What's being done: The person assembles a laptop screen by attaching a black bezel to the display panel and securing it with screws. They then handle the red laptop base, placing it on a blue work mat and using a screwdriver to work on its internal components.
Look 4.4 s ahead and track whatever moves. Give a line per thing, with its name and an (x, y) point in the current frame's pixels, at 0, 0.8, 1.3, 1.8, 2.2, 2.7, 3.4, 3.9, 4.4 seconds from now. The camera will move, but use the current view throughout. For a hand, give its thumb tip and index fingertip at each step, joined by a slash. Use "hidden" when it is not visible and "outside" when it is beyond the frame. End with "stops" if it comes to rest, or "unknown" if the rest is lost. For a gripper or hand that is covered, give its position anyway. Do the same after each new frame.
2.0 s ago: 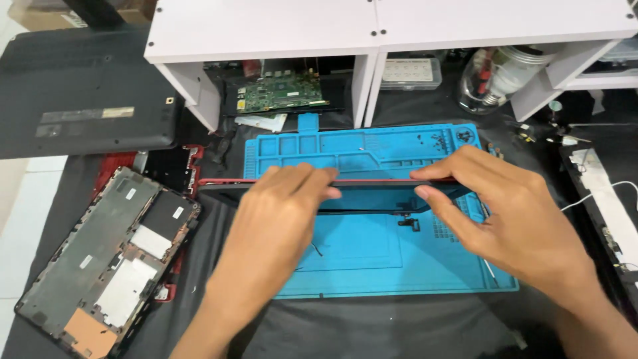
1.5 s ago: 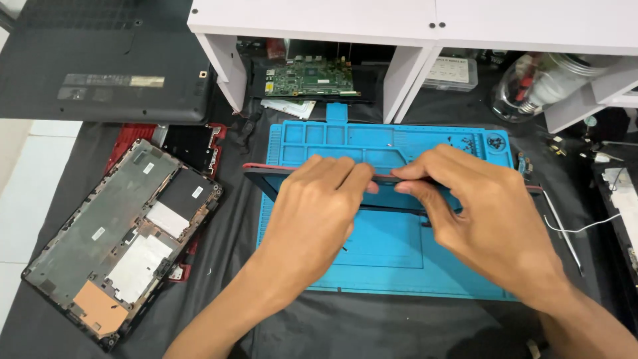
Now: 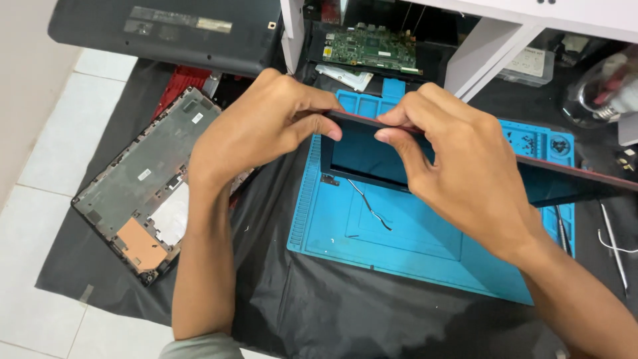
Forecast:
Acer laptop screen assembly with red lid: (469, 168) (450, 178) (442, 176) (442, 176) (441, 154) (431, 222) stops
left hand: (328, 128)/(343, 112) (320, 147)/(335, 136) (316, 145)/(332, 138) (316, 145)/(332, 135) (334, 138)/(317, 115) (362, 165)/(346, 150) (361, 178)/(347, 170) (349, 171)/(350, 167) (352, 190)/(352, 151)
right hand: (381, 136)/(390, 122) (365, 163)/(374, 148) (364, 163)/(373, 145) (365, 163)/(373, 144) (397, 134)/(423, 99) (415, 175)/(433, 143) (402, 186)/(411, 163) (401, 176)/(408, 158) (406, 170)/(422, 154)

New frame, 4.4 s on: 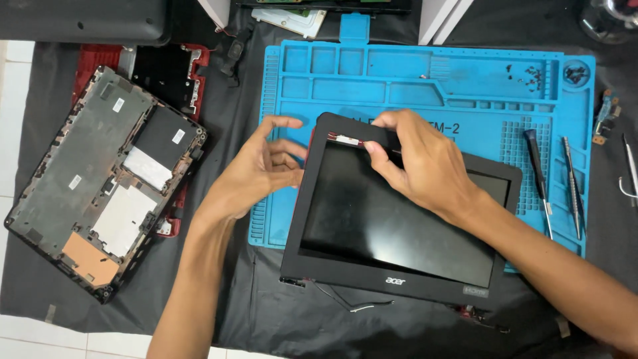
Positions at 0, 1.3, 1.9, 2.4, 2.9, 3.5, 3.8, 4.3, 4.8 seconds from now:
Acer laptop screen assembly with red lid: (401, 211) (404, 217) (395, 221) (404, 227) (444, 184) (437, 217) (434, 218) (436, 206) (452, 195)
left hand: (307, 179)/(303, 130) (296, 134)/(319, 149) (315, 150)/(323, 155) (327, 172)/(331, 154) (312, 174)/(307, 157) (501, 271)/(534, 229) (556, 267)/(565, 240) (520, 251)/(522, 225) (437, 244)/(445, 223)
right hand: (369, 147)/(386, 124) (353, 173)/(373, 125) (319, 140)/(328, 144) (456, 181)/(454, 177) (566, 203)/(606, 178) (561, 252)/(614, 235) (632, 254)/outside outside (633, 211)/(632, 207)

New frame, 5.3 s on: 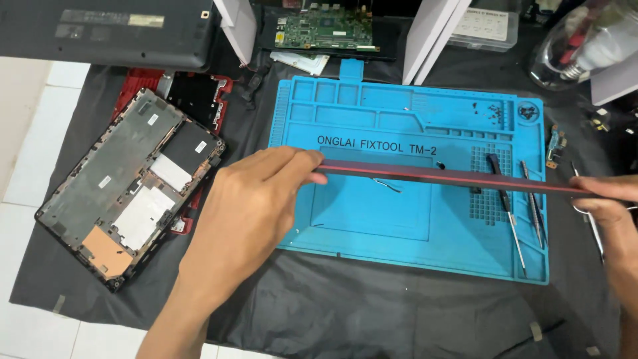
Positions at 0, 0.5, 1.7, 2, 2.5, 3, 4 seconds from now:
Acer laptop screen assembly with red lid: (439, 177) (431, 178) (436, 136) (430, 128) (392, 158) (374, 155) (376, 159)
left hand: (295, 185)/(314, 161) (281, 173)/(302, 150) (318, 167)/(318, 160) (310, 200)/(316, 182) (296, 203)/(306, 189) (299, 205)/(304, 197) (302, 209)/(305, 200)
right hand: (598, 201)/(581, 202) (607, 200)/(588, 201) (532, 175)/(541, 178) (541, 161)/(540, 151) (489, 180)/(490, 159) (402, 226)/(412, 207) (332, 231)/(332, 225)

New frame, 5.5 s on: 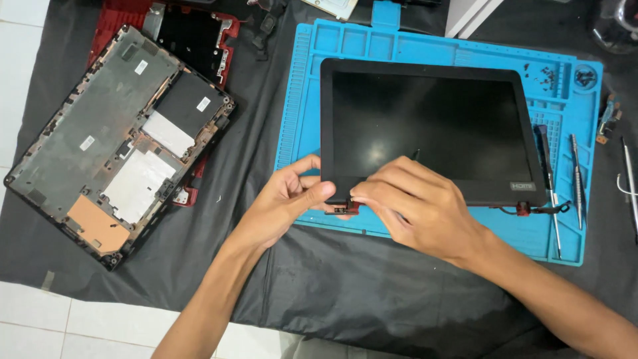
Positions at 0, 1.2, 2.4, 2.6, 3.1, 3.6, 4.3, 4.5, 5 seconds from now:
Acer laptop screen assembly with red lid: (429, 130) (423, 126) (420, 127) (423, 130) (426, 128) (466, 116) (467, 109) (474, 105) (464, 116)
left hand: (330, 188)/(337, 176) (341, 198)/(337, 179) (342, 194)/(338, 171) (341, 191)/(336, 162) (331, 177)/(332, 156) (318, 163)/(343, 144) (323, 145)/(343, 130) (332, 151)/(348, 127) (310, 128)/(328, 101)
right hand: (367, 201)/(362, 193) (361, 224)/(359, 211) (380, 224)/(366, 205) (380, 229)/(360, 209) (384, 214)/(381, 198) (416, 173)/(405, 157) (451, 155)/(451, 137) (467, 147)/(457, 136) (467, 146)/(457, 143)

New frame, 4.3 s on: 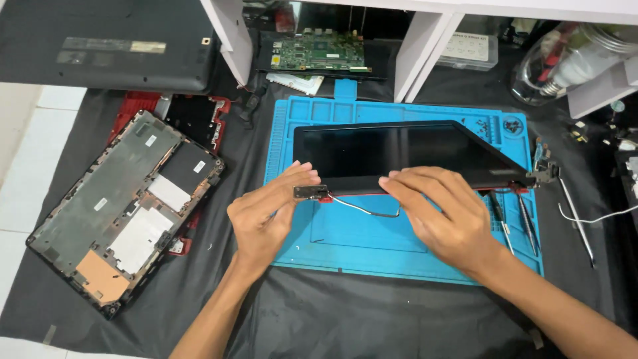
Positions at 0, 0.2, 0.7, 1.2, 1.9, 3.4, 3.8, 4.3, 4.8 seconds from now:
Acer laptop screen assembly with red lid: (401, 157) (406, 153) (405, 161) (402, 162) (397, 164) (376, 184) (375, 197) (373, 207) (396, 182)
left hand: (297, 190)/(310, 177) (305, 195)/(314, 175) (290, 177)/(302, 156) (399, 245)/(403, 207) (352, 219)/(387, 178) (355, 221)/(364, 193) (354, 246)/(369, 225) (356, 269)/(368, 249) (308, 160)/(294, 136)
right hand: (397, 192)/(389, 178) (409, 185)/(394, 176) (406, 184)/(395, 182) (400, 213)/(386, 190) (508, 207)/(593, 158) (459, 223)/(469, 208) (459, 235)/(473, 213) (468, 211)/(456, 192) (481, 208)/(470, 186)

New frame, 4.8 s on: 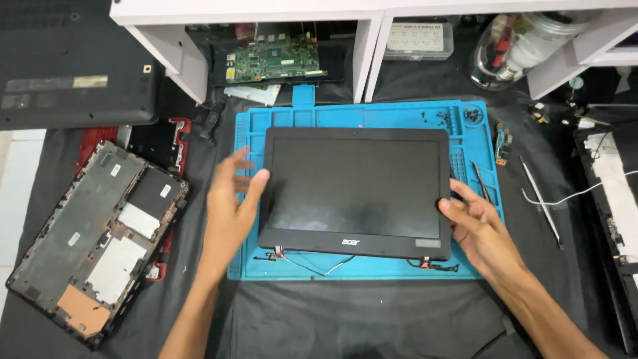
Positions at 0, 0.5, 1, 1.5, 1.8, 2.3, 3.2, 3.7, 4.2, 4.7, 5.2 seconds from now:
Acer laptop screen assembly with red lid: (356, 189) (351, 215) (344, 197) (373, 214) (386, 121) outside (216, 45) stops
black laptop bottom case with foil lining: (98, 243) (98, 243) (98, 243) (98, 243) (98, 243) (98, 243) (98, 243) (82, 259) (152, 258) (238, 258) (241, 263)
red laptop palmrest frame: (124, 195) (124, 195) (124, 195) (124, 195) (124, 195) (124, 195) (124, 195) (124, 195) (124, 195) (143, 199) (144, 197)
left hand: (264, 179)/(247, 157) (276, 191)/(278, 176) (211, 169)/(269, 167) (298, 225)/(311, 210) (310, 199)/(323, 188) (328, 36)/(315, 42) (290, 179)/(262, 127) (157, 267)/(144, 237) (99, 260)/(80, 245) (94, 214)/(61, 218) (83, 212)/(67, 221)
right hand: (441, 206)/(431, 184) (474, 190)/(455, 176) (453, 208)/(438, 204) (478, 240)/(468, 220) (565, 149)/(507, 113) (552, 7)/outside (384, 147)/(387, 152) (177, 198)/(179, 188) (234, 172)/(228, 169) (285, 174)/(277, 180) (285, 177)/(277, 180)

